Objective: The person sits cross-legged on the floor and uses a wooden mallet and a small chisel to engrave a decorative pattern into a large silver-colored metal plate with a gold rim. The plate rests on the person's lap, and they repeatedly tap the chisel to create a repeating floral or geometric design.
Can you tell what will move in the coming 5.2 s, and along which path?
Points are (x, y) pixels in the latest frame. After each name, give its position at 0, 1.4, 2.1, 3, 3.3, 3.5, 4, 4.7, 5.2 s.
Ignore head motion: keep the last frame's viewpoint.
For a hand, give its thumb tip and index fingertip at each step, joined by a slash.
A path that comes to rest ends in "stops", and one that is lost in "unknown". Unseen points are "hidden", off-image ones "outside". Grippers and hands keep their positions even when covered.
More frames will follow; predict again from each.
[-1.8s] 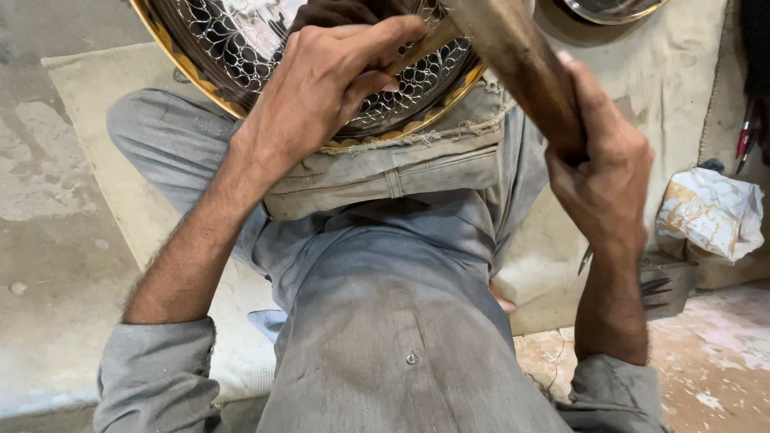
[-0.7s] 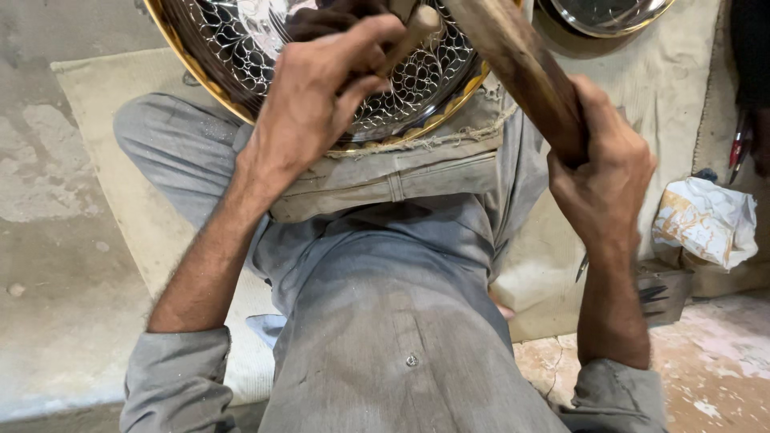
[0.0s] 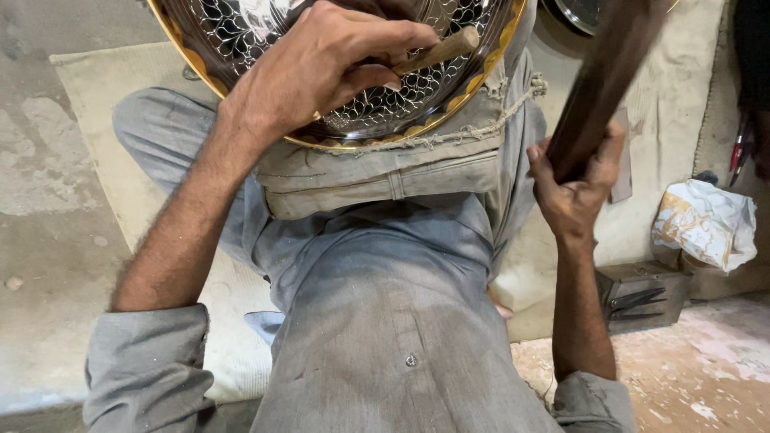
wooden mallet stick: (608, 75) (588, 18) outside outside (587, 9) (546, 9) (547, 28) (565, 52) (618, 65)
small wooden-handled chisel: (436, 52) (384, 22) (343, 21) (367, 20) (381, 22) (393, 23) (413, 28) (431, 21) (446, 57)
left hand: (401, 82)/(431, 36) (379, 58)/(373, 2) (376, 58)/(340, 8) (385, 57)/outside (388, 57)/outside (390, 64)/(382, 1) (396, 79)/(404, 13) (397, 64)/(418, 6) (406, 74)/(447, 38)
right hand: (534, 149)/(563, 132) (606, 59)/(606, 5) (609, 41)/outside (602, 18)/outside (604, 44)/outside (604, 64)/outside (584, 86)/(589, 22) (548, 135)/(582, 91) (539, 138)/(597, 101)

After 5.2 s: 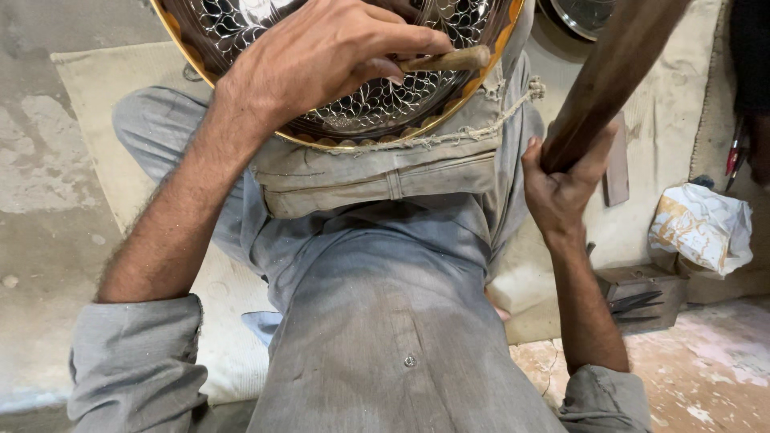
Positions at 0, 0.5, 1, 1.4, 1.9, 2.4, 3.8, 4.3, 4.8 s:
wooden mallet stick: (616, 70) (610, 65) (638, 23) outside outside (388, 1) (615, 35) (625, 35) (544, 29)
small wooden-handled chisel: (445, 60) (441, 42) (389, 22) (373, 22) (337, 22) (338, 35) (412, 27) (423, 30) (419, 35)
left hand: (405, 76)/(446, 40) (400, 65)/(430, 25) (385, 50)/outside (380, 50)/outside (374, 52)/(331, 14) (372, 55)/(315, 14) (395, 67)/(403, 1) (393, 73)/(406, 11) (393, 76)/(404, 14)
right hand: (537, 141)/(595, 105) (552, 125)/(581, 81) (616, 48)/outside (615, 30)/outside (611, 18)/(609, 5) outside/(598, 5) (597, 74)/(607, 3) (580, 68)/outside (594, 63)/(612, 14)

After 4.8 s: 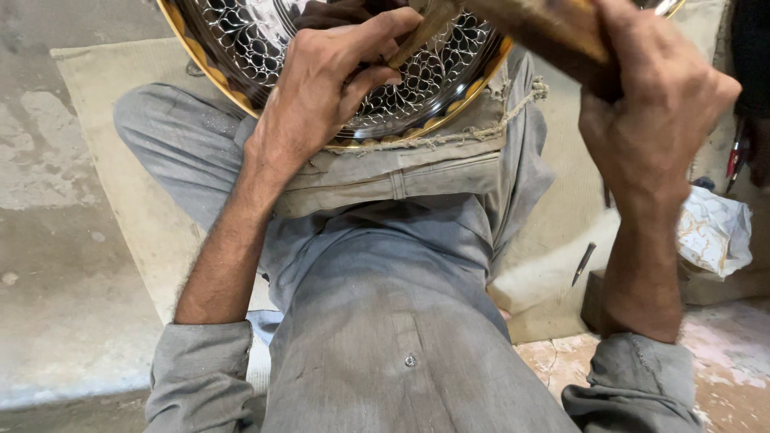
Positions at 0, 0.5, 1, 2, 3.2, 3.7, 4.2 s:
wooden mallet stick: (547, 29) (535, 39) (577, 64) (654, 113) (571, 27) (667, 10) (593, 41)
small wooden-handled chisel: (421, 34) (420, 38) (415, 19) (457, 76) (367, 20) (375, 21) (411, 25)
left hand: (395, 75)/(407, 13) (393, 79)/(408, 19) (393, 55)/outside (414, 76)/(456, 52) (386, 48)/outside (392, 50)/outside (398, 61)/outside
right hand: (597, 64)/(616, 15) (575, 93)/(594, 41) (550, 134)/(597, 77) (536, 154)/(599, 123) (608, 73)/(624, 4) (650, 36)/(641, 12) (635, 99)/(640, 22)

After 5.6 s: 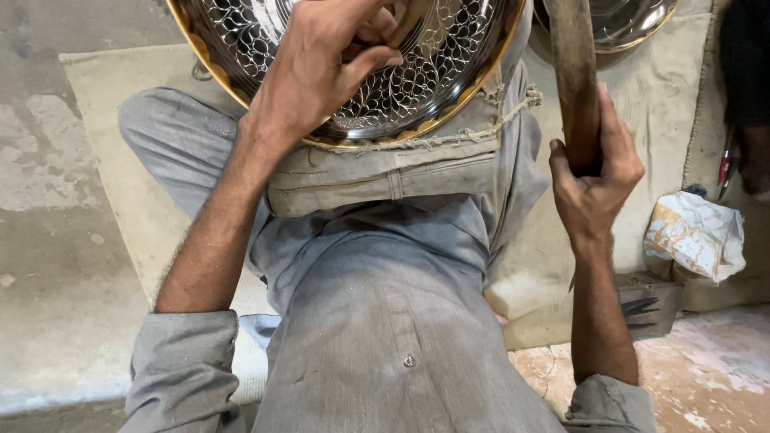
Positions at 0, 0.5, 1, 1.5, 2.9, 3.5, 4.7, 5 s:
wooden mallet stick: (575, 66) (622, 61) (566, 40) (587, 14) (550, 49) (631, 15) (626, 47) (558, 53)
small wooden-handled chisel: (411, 22) (423, 27) (385, 24) (379, 26) (368, 23) (358, 28) (399, 33) (428, 32)
left hand: (395, 57)/(396, 8) (395, 66)/(415, 1) (393, 46)/outside (394, 53)/outside (380, 52)/outside (379, 59)/(344, 3) (388, 67)/(388, 2) (396, 78)/(411, 13)
right hand: (560, 150)/(601, 93) (601, 114)/(634, 48) (632, 105)/(623, 28) (648, 64)/(656, 1) (593, 121)/(605, 54) (628, 47)/outside (610, 88)/(620, 16) (590, 116)/(608, 40)

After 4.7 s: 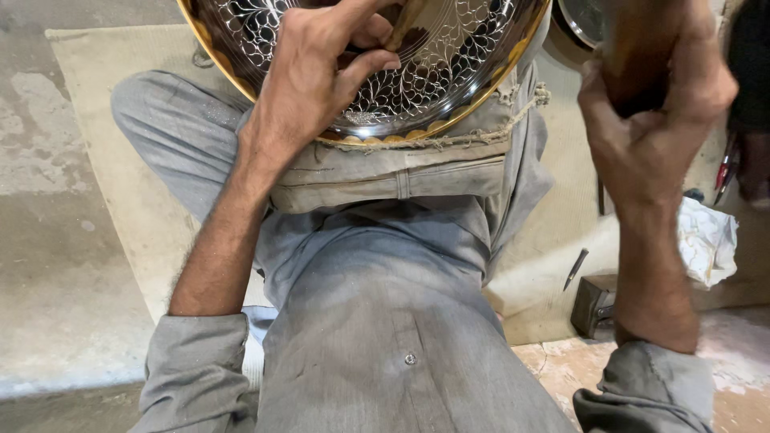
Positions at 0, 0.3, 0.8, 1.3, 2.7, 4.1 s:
wooden mallet stick: (638, 48) (567, 51) (588, 49) (611, 35) (643, 23) (556, 79)
small wooden-handled chisel: (405, 23) (436, 23) (440, 28) (404, 19) (395, 13) (364, 24)
left hand: (392, 58)/outside (401, 70)/(419, 3) (397, 65)/(428, 10) (392, 54)/outside (381, 50)/outside (389, 72)/(366, 9)
right hand: (618, 89)/(634, 16) (595, 117)/(619, 41) (599, 119)/(630, 47) (628, 84)/(643, 6) (668, 80)/(672, 3) (539, 170)/(581, 129)

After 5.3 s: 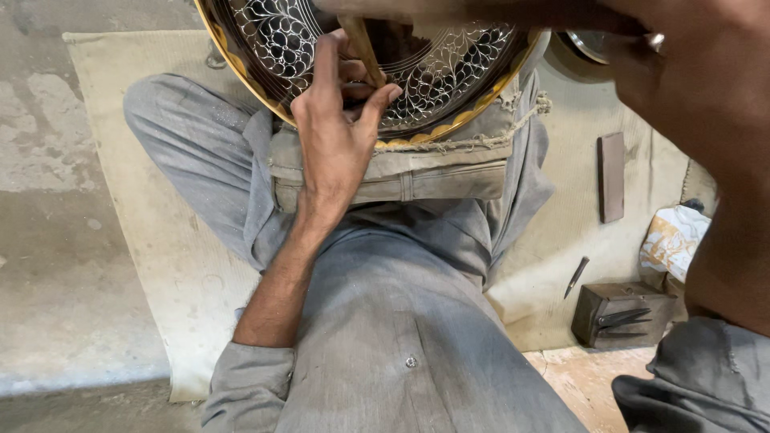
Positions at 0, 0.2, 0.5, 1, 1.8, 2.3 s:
wooden mallet stick: (493, 10) (588, 16) (573, 29) (580, 20) (530, 16) (616, 48)
small wooden-handled chisel: (362, 48) (365, 45) (378, 36) (354, 48) (364, 41) (409, 44)
left hand: (395, 83)/(360, 40) (398, 85)/(362, 37) (400, 76)/(374, 18) (392, 78)/(350, 45) (397, 75)/(362, 32) (409, 88)/(401, 24)
right hand: (626, 39)/outside (633, 42)/outside (631, 66)/(621, 3) (629, 65)/(617, 3) (644, 76)/(640, 12) (653, 100)/(665, 37)

